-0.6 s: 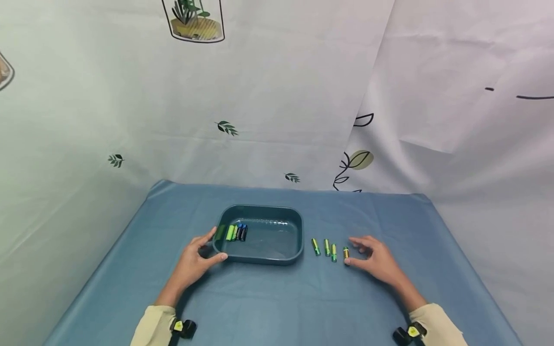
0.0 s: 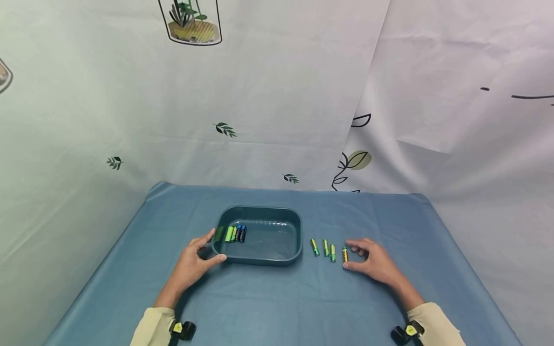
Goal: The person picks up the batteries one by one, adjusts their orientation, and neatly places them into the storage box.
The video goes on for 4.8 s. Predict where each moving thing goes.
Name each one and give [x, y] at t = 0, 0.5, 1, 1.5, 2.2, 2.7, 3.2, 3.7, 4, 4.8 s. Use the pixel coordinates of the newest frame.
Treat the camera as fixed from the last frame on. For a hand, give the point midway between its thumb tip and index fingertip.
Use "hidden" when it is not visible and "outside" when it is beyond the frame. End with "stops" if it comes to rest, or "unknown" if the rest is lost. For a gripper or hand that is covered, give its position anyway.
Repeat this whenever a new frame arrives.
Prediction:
gold and green battery: [345, 256] [345, 257] [346, 253] [337, 240] [300, 222] [272, 218] [256, 221] [250, 225] [247, 226] [248, 231]
right hand: [342, 257] [341, 259] [342, 257] [333, 243] [295, 225] [266, 221] [250, 225] [243, 228] [239, 229] [239, 234]

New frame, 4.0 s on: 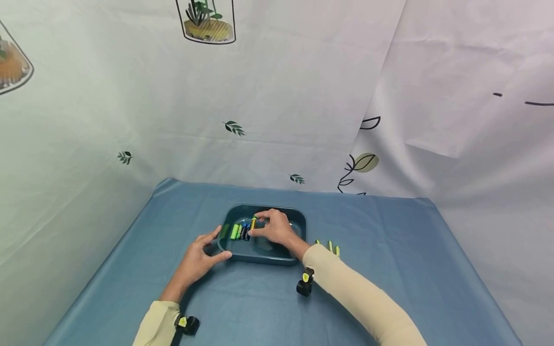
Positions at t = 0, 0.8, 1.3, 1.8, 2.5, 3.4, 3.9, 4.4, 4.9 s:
green and yellow battery: [338, 252] [338, 252] [338, 252] [338, 252] [338, 252] [338, 252] [338, 254] [341, 252] [339, 237]
right hand: [246, 227] [245, 232] [245, 234] [264, 224] [330, 233] [335, 255] [334, 257] [335, 257] [333, 241]

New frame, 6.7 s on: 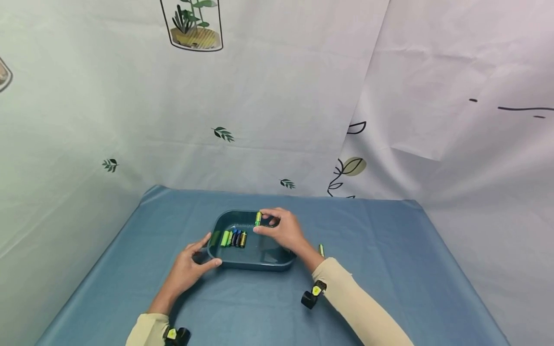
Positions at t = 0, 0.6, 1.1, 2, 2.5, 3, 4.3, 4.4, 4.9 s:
green and yellow battery: [258, 219] [249, 228] [249, 232] [248, 238] stops
right hand: [252, 222] [242, 231] [241, 235] [240, 241] [249, 226] [295, 224] [319, 253] stops

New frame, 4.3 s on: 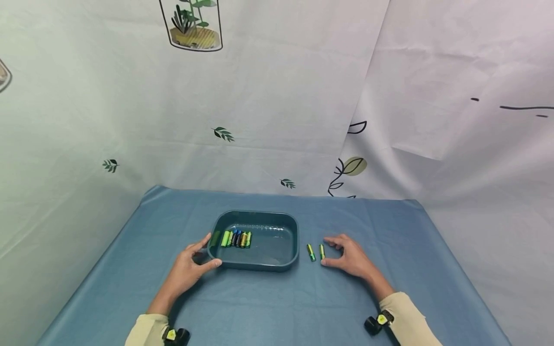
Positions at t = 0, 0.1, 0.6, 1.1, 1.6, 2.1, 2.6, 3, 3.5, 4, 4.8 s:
green and yellow battery: [322, 252] [322, 252] [323, 252] [324, 245] [317, 231] [302, 223] [283, 220] [273, 221] [265, 225] [258, 228] [254, 235]
right hand: [320, 253] [320, 254] [319, 256] [320, 250] [314, 235] [297, 227] [279, 223] [268, 226] [260, 229] [253, 231] [247, 238]

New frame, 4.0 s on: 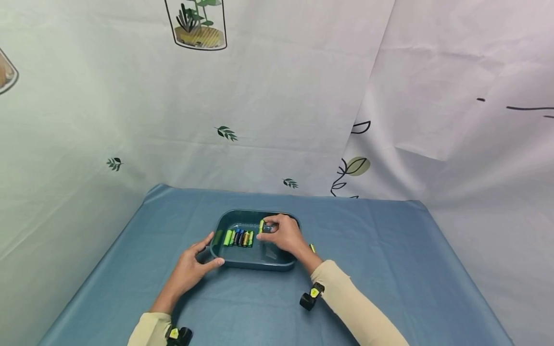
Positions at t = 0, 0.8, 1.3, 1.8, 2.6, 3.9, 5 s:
green and yellow battery: [261, 228] [257, 234] [257, 237] stops
right hand: [255, 231] [250, 237] [250, 241] [250, 233] [307, 227] [311, 253] [311, 255]

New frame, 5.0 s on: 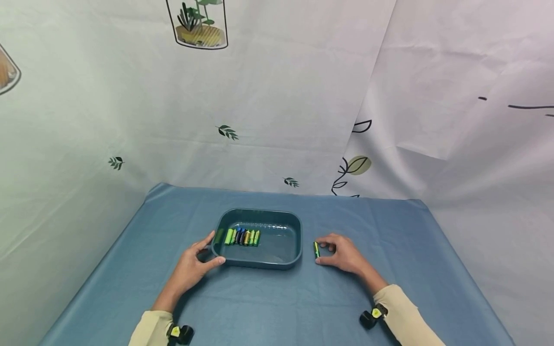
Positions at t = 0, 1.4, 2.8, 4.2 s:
green and yellow battery: [317, 250] [319, 228] [271, 224] [261, 235]
right hand: [312, 254] [315, 231] [266, 228] [254, 238]

